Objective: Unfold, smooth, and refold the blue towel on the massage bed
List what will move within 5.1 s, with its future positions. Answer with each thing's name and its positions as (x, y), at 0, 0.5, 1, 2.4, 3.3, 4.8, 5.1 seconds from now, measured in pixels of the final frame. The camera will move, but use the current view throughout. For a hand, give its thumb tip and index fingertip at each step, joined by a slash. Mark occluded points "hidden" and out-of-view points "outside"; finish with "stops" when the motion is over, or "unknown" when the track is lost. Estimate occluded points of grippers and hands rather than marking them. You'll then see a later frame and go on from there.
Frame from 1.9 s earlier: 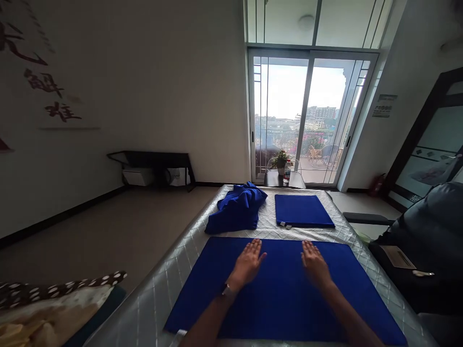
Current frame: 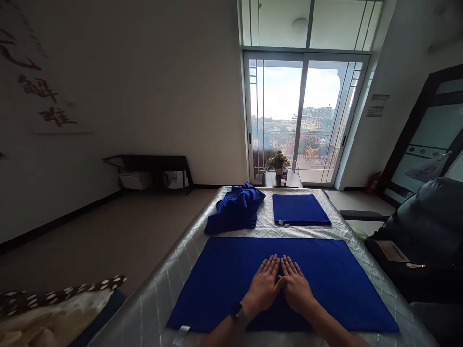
left hand: (283, 278)/(281, 260) (236, 284)/(235, 264) (210, 284)/(208, 264) (225, 280)/(222, 261) (234, 247)/(228, 238) (222, 246)/(214, 239) (222, 247)/(214, 239)
right hand: (280, 276)/(281, 260) (315, 279)/(315, 264) (352, 281)/(349, 265) (329, 276)/(326, 263) (329, 250)/(329, 241) (297, 246)/(297, 236) (276, 250)/(276, 240)

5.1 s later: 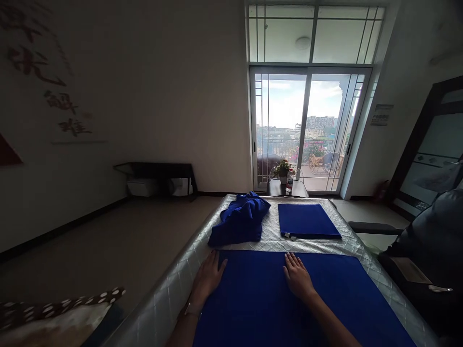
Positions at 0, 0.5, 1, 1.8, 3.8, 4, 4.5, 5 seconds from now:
left hand: (225, 261)/(218, 253) (226, 262)/(218, 253) (267, 261)/(263, 250) (249, 259)/(244, 249) (261, 257)/(258, 249) (291, 268)/(290, 256) (265, 263)/(263, 252) (227, 258)/(220, 250)
right hand: (283, 266)/(283, 255) (317, 265)/(317, 254) (327, 266)/(326, 254) (326, 264)/(323, 254) (317, 262)/(316, 251) (290, 267)/(288, 254) (308, 265)/(307, 254) unknown

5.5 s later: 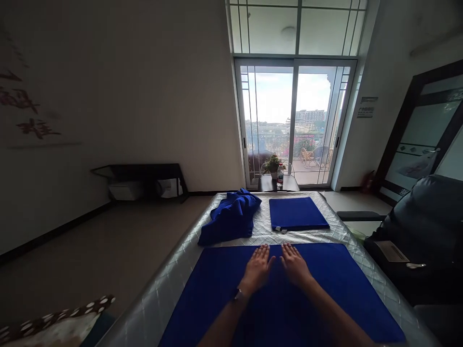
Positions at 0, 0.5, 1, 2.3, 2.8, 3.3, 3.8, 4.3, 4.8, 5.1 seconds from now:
left hand: (271, 260)/(270, 248) (278, 263)/(277, 250) (218, 258)/(214, 248) (261, 260)/(260, 249) (220, 259)/(214, 250) (228, 257)/(226, 249) (276, 272)/(275, 256) (232, 272)/(231, 259) (209, 274)/(201, 263) (234, 275)/(230, 262)
right hand: (283, 259)/(282, 247) (279, 262)/(278, 249) (336, 252)/(337, 243) (297, 259)/(297, 247) (335, 255)/(337, 245) (331, 253)/(330, 244) (276, 270)/(275, 257) (324, 265)/(324, 253) (342, 265)/(344, 254) (319, 269)/(320, 256)

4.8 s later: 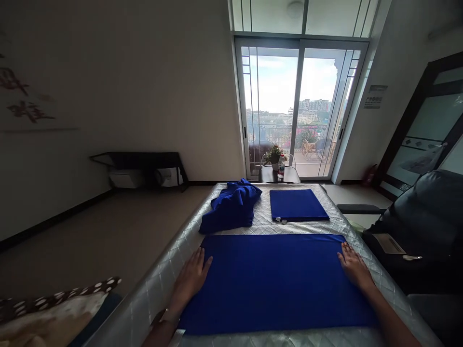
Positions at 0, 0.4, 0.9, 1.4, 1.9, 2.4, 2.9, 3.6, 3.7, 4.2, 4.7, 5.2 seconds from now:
left hand: (210, 260)/(202, 249) (235, 261)/(231, 249) (267, 280)/(264, 259) (198, 287)/(195, 267) (280, 288)/(278, 266) (202, 296)/(203, 275) (225, 278)/(225, 259) (276, 250)/(275, 239) (268, 248)/(267, 237) (218, 242)/(212, 235) stops
right hand: (341, 255)/(343, 245) (318, 258)/(319, 246) (290, 272)/(292, 257) (349, 273)/(350, 260) (276, 284)/(279, 266) (342, 286)/(345, 269) (324, 271)/(324, 257) (281, 249)/(280, 238) (287, 247)/(287, 236) (334, 244)/(335, 235) stops

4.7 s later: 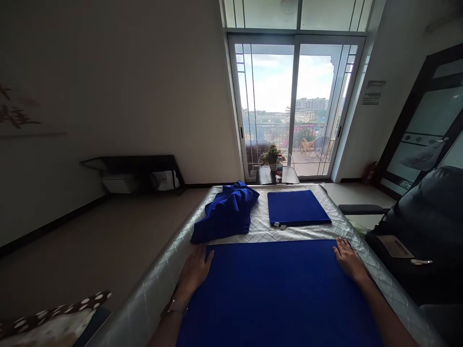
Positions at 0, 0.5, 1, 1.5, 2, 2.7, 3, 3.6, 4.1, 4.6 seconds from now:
left hand: (212, 253)/(205, 245) (213, 252)/(206, 245) (220, 250)/(214, 242) (276, 255)/(278, 245) (243, 255)/(243, 244) (209, 254)/(203, 246) (209, 256)/(203, 247) (277, 255)/(279, 245) (247, 257)/(249, 246) (214, 254)/(213, 246)
right hand: (337, 251)/(337, 240) (337, 251)/(337, 239) (329, 251)/(328, 240) (278, 256)/(275, 244) (303, 253)/(303, 241) (337, 250)/(339, 240) (339, 251)/(340, 240) (276, 261)/(273, 246) (307, 254)/(307, 241) (337, 249)/(338, 239)

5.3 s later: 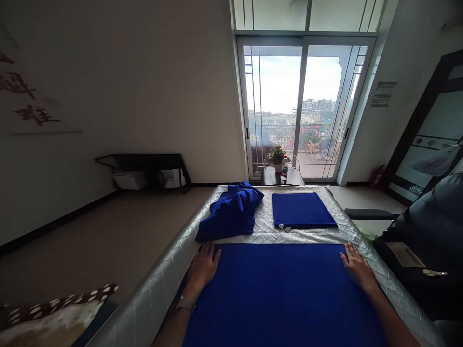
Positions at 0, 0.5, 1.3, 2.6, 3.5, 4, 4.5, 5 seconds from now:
right hand: (343, 256)/(346, 245) (344, 257)/(345, 245) (343, 261)/(340, 251) (344, 260)/(342, 249) (282, 259)/(277, 246) (280, 262)/(279, 249) (339, 257)/(336, 247) (344, 257)/(342, 246)

